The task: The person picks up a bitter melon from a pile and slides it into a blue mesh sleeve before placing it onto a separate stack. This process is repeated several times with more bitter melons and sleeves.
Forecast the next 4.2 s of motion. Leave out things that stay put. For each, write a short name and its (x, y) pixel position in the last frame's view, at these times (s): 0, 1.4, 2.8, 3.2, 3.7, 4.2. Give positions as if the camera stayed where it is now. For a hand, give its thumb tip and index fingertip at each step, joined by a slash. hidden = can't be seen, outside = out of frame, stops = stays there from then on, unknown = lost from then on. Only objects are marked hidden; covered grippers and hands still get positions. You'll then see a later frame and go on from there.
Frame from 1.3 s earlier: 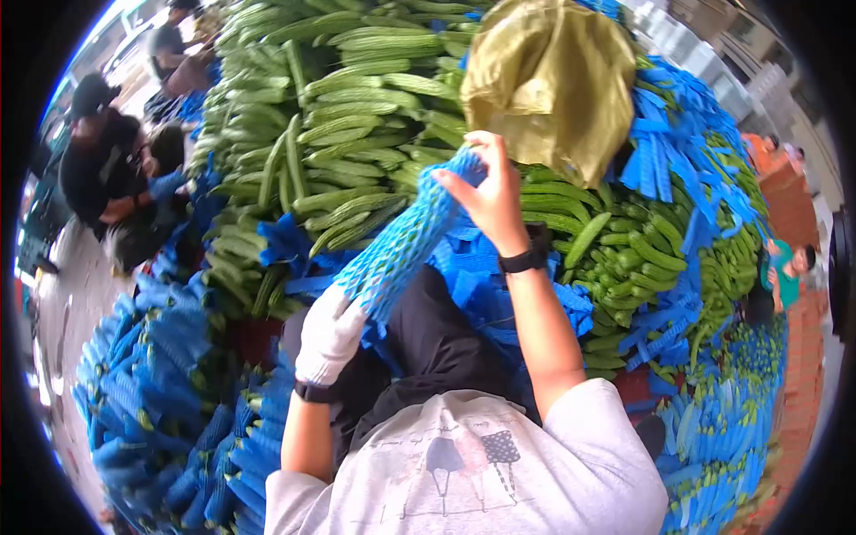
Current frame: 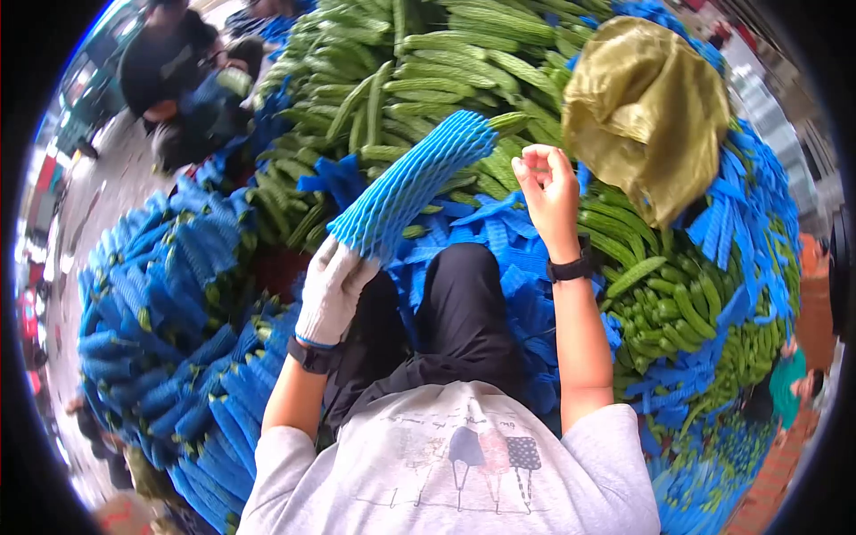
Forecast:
green bitter melon: (415, 181) (216, 484) (331, 519) (324, 509) hidden hidden
blue mesh sleeve: (411, 183) (219, 486) (326, 519) (322, 508) hidden hidden
left hand: (355, 245)/(360, 217) (230, 489)/(227, 478) (328, 516)/(324, 514) (332, 509)/(319, 513) (333, 484)/(328, 493) (323, 206)/(327, 195)
right hand: (516, 161)/(527, 155) (322, 289)/(317, 280) (313, 279)/(314, 275) (310, 280)/(311, 276) (463, 195)/(465, 191) (491, 203)/(491, 202)

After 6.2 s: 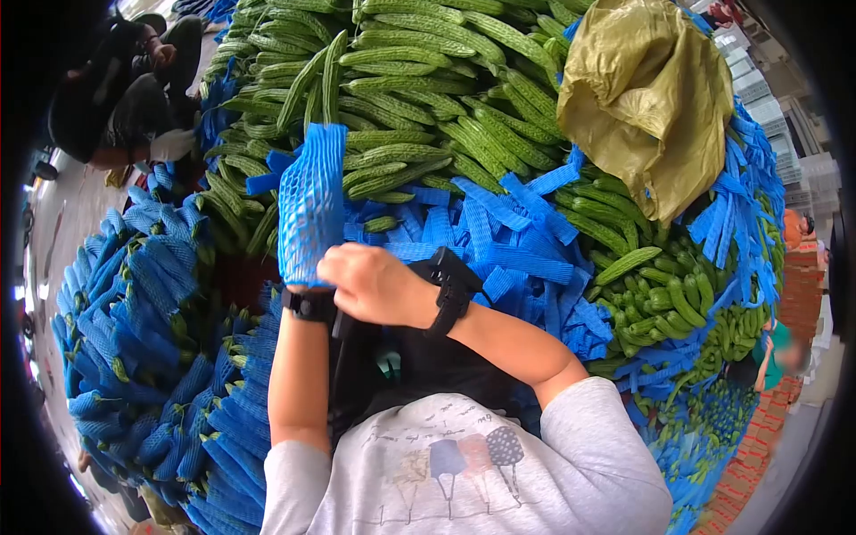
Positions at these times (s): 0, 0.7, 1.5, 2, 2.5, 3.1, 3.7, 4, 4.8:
blue mesh sleeve: (312, 205) (292, 211) (345, 252) (398, 366) (374, 358) (347, 394) (364, 374) (374, 368) (485, 409)
dented green bitter melon: (388, 138) (388, 138) (497, 196) (569, 159) (418, 193) (470, 274) (525, 343) (537, 345) (601, 382)
left hand: (329, 219)/(320, 198) (295, 189)/(283, 170) (396, 213)/(370, 167) (472, 377)/(467, 277) (421, 336)/(390, 275) (402, 385)/(397, 337) (417, 372)/(412, 324) (424, 361)/(423, 321) (535, 412)/(553, 395)
right hand: (338, 289)/(331, 278) (416, 161)/(414, 144) (551, 282)/(583, 252) (531, 284)/(552, 247) (427, 329)/(436, 307) (553, 312)/(503, 251) (543, 392)/(566, 282) (557, 386)/(574, 283) (609, 482)/(663, 463)

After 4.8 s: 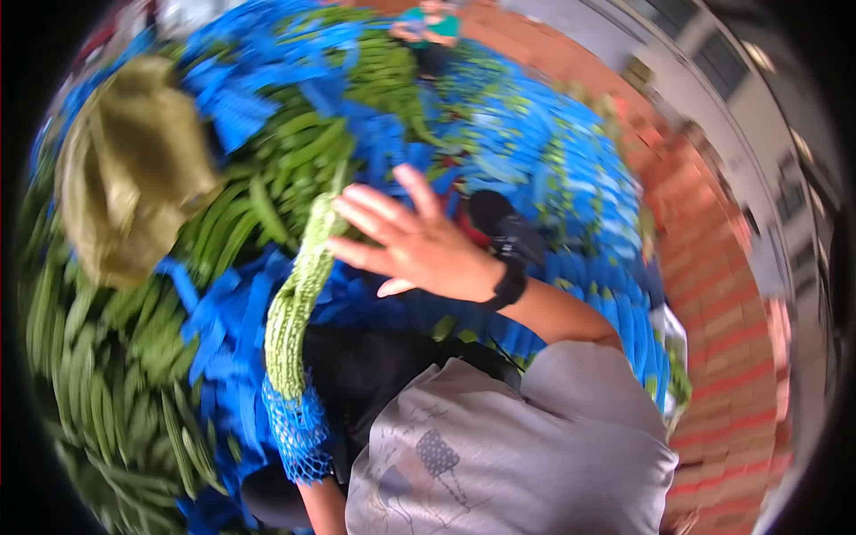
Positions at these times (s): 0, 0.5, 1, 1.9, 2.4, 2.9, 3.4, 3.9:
blue mesh sleeve: (297, 425) (379, 293) (365, 296) (239, 444) outside outside outside outside
dented green bitter melon: (297, 294) (499, 249) (705, 302) hidden hidden hidden hidden hidden
green bitter melon: hidden hidden hidden hidden hidden (155, 324) (122, 410) outside
left hand: (305, 377)/(294, 355) (400, 260)/(398, 241) (388, 274)/(400, 248) (236, 385)/(217, 367) outside outside (207, 523)/(190, 532) outside
right hand: (383, 292)/(331, 248) (547, 291)/(551, 270) (707, 305)/(694, 300) (398, 278)/(382, 276) (215, 347)/(218, 344) (162, 345)/(146, 325) (87, 357)/(94, 381) outside

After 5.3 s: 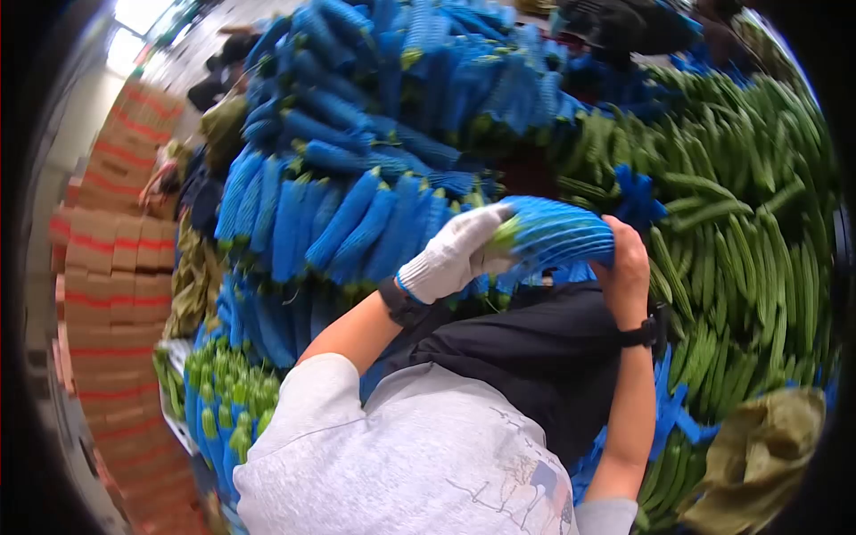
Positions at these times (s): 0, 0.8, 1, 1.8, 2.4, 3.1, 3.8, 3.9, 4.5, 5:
blue mesh sleeve: (555, 235) (334, 307) (370, 355) hidden hidden hidden hidden hidden hidden hidden
green bitter melon: (546, 235) (332, 303) (369, 352) hidden hidden hidden hidden hidden hidden hidden
blue mesh sleeve: hidden hidden hidden hidden (637, 273) (698, 283) (678, 270) (678, 270) (655, 239) (632, 241)
left hand: (489, 207)/(517, 207) (346, 321)/(335, 307) (383, 352)/(362, 341) (413, 337)/(400, 340) (614, 241)/(611, 236) (699, 281)/(708, 260) (663, 320)/(683, 314) (663, 326)/(680, 321) (662, 268)/(671, 254) (658, 233)/(662, 244)
right hand: (595, 258)/(609, 217) (569, 281)/(569, 265) (573, 280)/(574, 266) (649, 317)/(651, 314) (651, 282)/(647, 281) (690, 296)/(706, 280) (679, 264)/(675, 270) (679, 264)/(675, 269) (654, 282)/(672, 272) (683, 291)/(685, 289)

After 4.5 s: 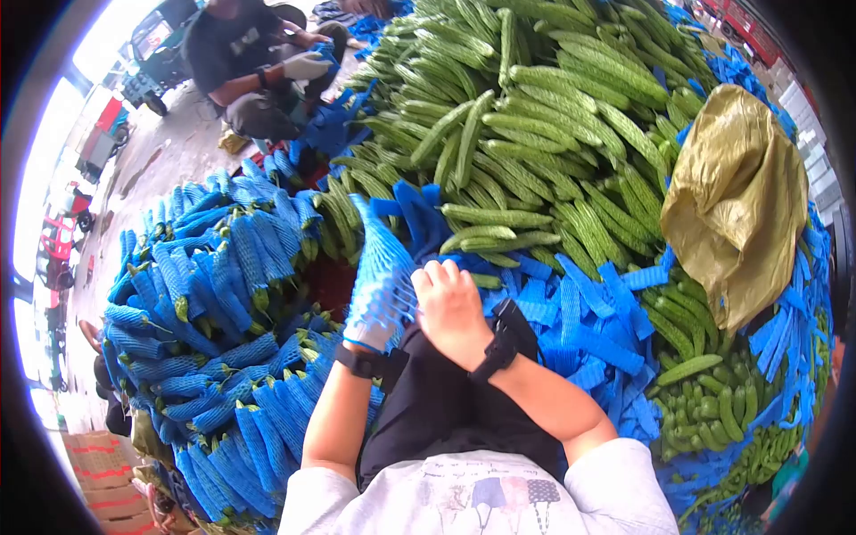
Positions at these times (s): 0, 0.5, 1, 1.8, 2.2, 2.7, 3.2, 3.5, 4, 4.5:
blue mesh sleeve: (380, 278) (391, 281) (379, 282) (370, 404) (328, 389) (315, 370) (246, 414) (228, 510) outside hidden
green bitter melon: (496, 217) (496, 217) (484, 214) (407, 241) (353, 284) (332, 348) (252, 391) (230, 503) outside hidden
left hand: (416, 282)/(414, 259) (403, 248)/(423, 243) (403, 250)/(386, 236) (386, 362)/(368, 328) (346, 394)/(328, 360) (306, 426)/(289, 390) (271, 421)/(250, 403) (239, 506)/(233, 507) outside (328, 515)/(330, 521)
right hand: (417, 305)/(416, 284) (497, 231)/(499, 227) (510, 241)/(514, 222) (382, 366)/(400, 307) (331, 312)/(311, 299) (371, 350)/(320, 324) (337, 434)/(290, 410) (388, 359)/(377, 343) (395, 336)/(392, 330) (514, 265)/(515, 262)

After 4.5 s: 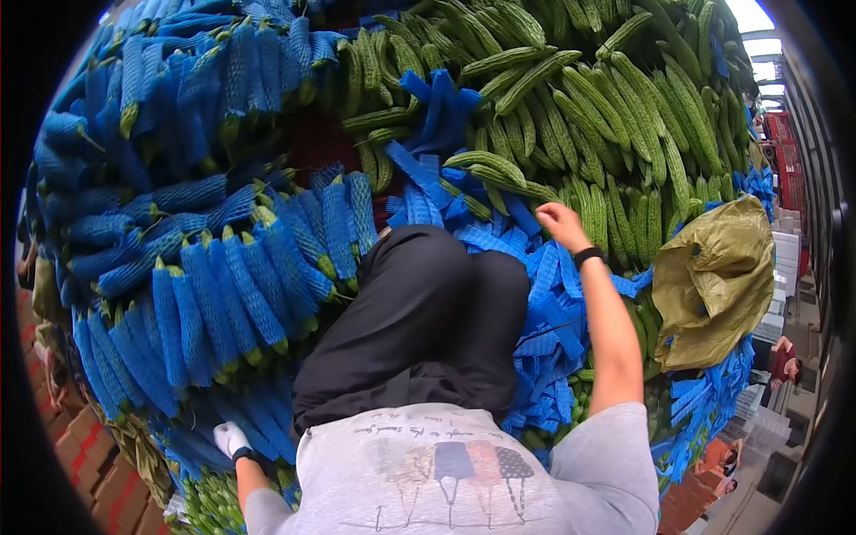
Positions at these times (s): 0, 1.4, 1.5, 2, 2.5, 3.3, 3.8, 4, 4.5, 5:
blue mesh sleeve: hidden (523, 193) (510, 185) (489, 214) (542, 215) (476, 145) (433, 156) (400, 165) (408, 172) (492, 254)
green bitter melon: (532, 187) (532, 187) (532, 187) (532, 187) (532, 187) (532, 187) (532, 187) (532, 187) (583, 184) (615, 189)
left hand: (232, 420)/(233, 426) (518, 210)/(526, 175) (521, 217)/(528, 176) (521, 246)/(545, 208) (529, 286)/(567, 281) (473, 166)/(494, 139) (457, 126)/(461, 112) (420, 130)/(427, 119) (461, 136)/(430, 113) (565, 237)/(560, 176)
right hand: (538, 215)/(538, 211) (529, 218)/(540, 211) (530, 227)/(541, 211) (534, 224)/(526, 215) (552, 201)/(541, 207) (478, 232)/(486, 226) (487, 184)/(489, 176) (481, 176)/(478, 169) (596, 182)/(609, 178) (704, 230)/(689, 220)

